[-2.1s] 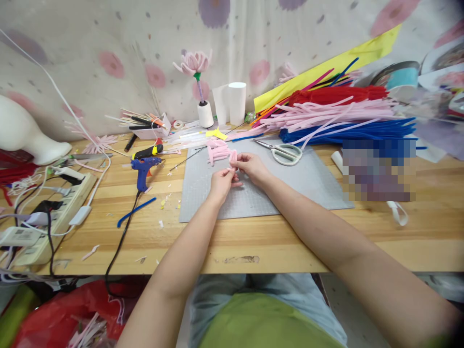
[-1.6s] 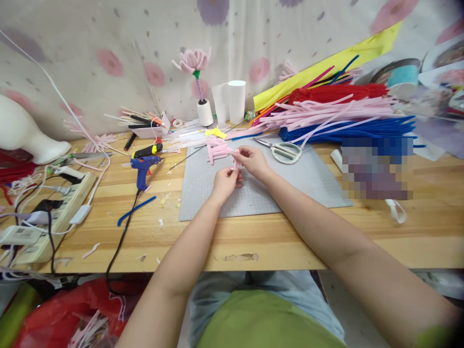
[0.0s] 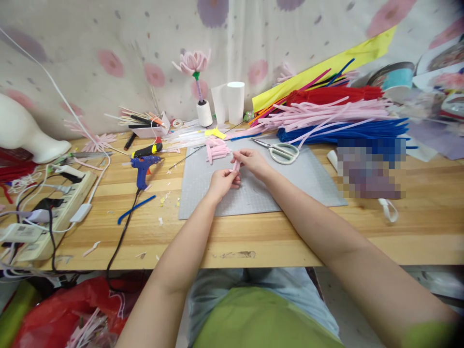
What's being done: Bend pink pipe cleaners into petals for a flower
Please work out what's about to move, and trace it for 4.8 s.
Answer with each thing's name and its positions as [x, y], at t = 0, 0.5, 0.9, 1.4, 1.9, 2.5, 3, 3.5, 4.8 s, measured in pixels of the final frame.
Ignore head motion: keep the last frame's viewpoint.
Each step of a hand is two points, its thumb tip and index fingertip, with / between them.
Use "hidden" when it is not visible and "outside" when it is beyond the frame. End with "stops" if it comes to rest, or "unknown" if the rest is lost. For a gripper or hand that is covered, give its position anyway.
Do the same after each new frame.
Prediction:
pink pipe cleaner petal: [236, 165] [234, 164] [234, 160] [236, 160] [235, 160] [230, 159] [230, 160] [233, 160] [226, 157]
left hand: [240, 170]/[240, 174] [239, 169]/[239, 174] [238, 167]/[239, 171] [241, 166]/[239, 172] [239, 166]/[239, 172] [231, 166]/[235, 171] [236, 168]/[239, 171] [236, 167]/[240, 171] [227, 165]/[231, 171]
right hand: [231, 152]/[233, 161] [229, 153]/[232, 160] [237, 150]/[228, 157] [240, 168]/[230, 162] [235, 168]/[235, 170] [231, 166]/[232, 168] stops

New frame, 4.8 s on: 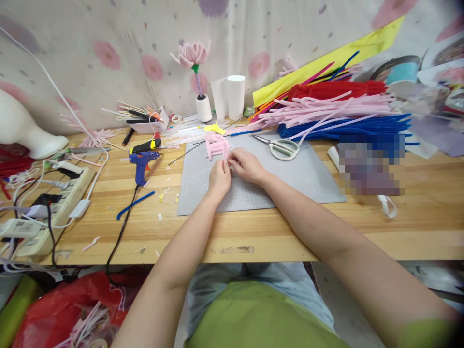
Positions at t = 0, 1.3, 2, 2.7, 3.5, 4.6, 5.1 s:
pink pipe cleaner petal: [225, 153] [234, 156] [236, 157] [235, 156] [233, 157] [226, 152] [227, 154]
left hand: [226, 161]/[230, 167] [235, 165]/[237, 168] [231, 167]/[236, 165] [232, 164]/[236, 166] [231, 164]/[235, 166] [226, 159]/[229, 158] [225, 160]/[228, 159]

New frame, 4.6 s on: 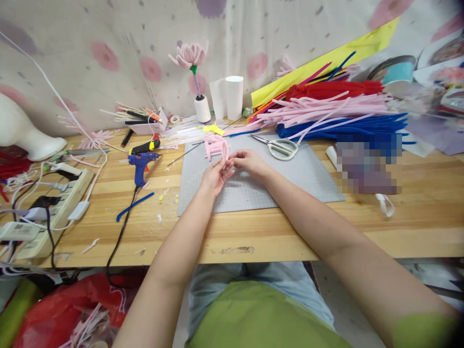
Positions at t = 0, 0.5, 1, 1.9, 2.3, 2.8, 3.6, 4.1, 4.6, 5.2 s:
pink pipe cleaner petal: [225, 153] [226, 154] [227, 155] [225, 156] [231, 158] [226, 156] [227, 165] [228, 165] [226, 160] [230, 155]
left hand: [225, 160]/[228, 159] [224, 160]/[227, 160] [224, 161]/[228, 162] [229, 164]/[230, 165] [235, 169]/[235, 172] [228, 166]/[231, 164] [225, 168]/[227, 168] [227, 166]/[229, 167] stops
right hand: [229, 162]/[230, 162] [229, 164]/[228, 165] [228, 161]/[230, 162] [227, 160]/[227, 162] [228, 165]/[229, 164] [231, 155]/[229, 147] [226, 165]/[226, 167] [227, 164]/[228, 165] [226, 163]/[227, 163] [227, 159]/[231, 150]

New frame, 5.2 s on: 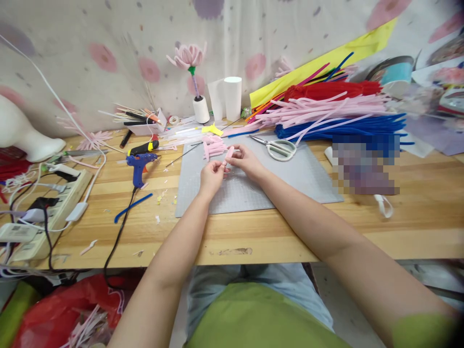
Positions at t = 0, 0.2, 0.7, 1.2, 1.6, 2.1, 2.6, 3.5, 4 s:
pink pipe cleaner petal: [228, 156] [230, 156] [228, 158] [231, 156] [229, 158] [232, 155] [233, 155] [224, 164] [226, 168]
left hand: [226, 163]/[225, 165] [229, 166]/[228, 167] [228, 164]/[227, 168] [228, 164]/[228, 166] [229, 165]/[228, 168] [229, 164]/[235, 164] [231, 165]/[233, 164] [231, 169]/[229, 174] [229, 171]/[228, 173]
right hand: [226, 160]/[230, 150] [226, 160]/[232, 152] [224, 162]/[230, 156] [225, 162]/[230, 156] [224, 162]/[229, 158] [228, 159]/[231, 156] [230, 159]/[233, 156] [225, 162]/[225, 159] [225, 159]/[228, 162]

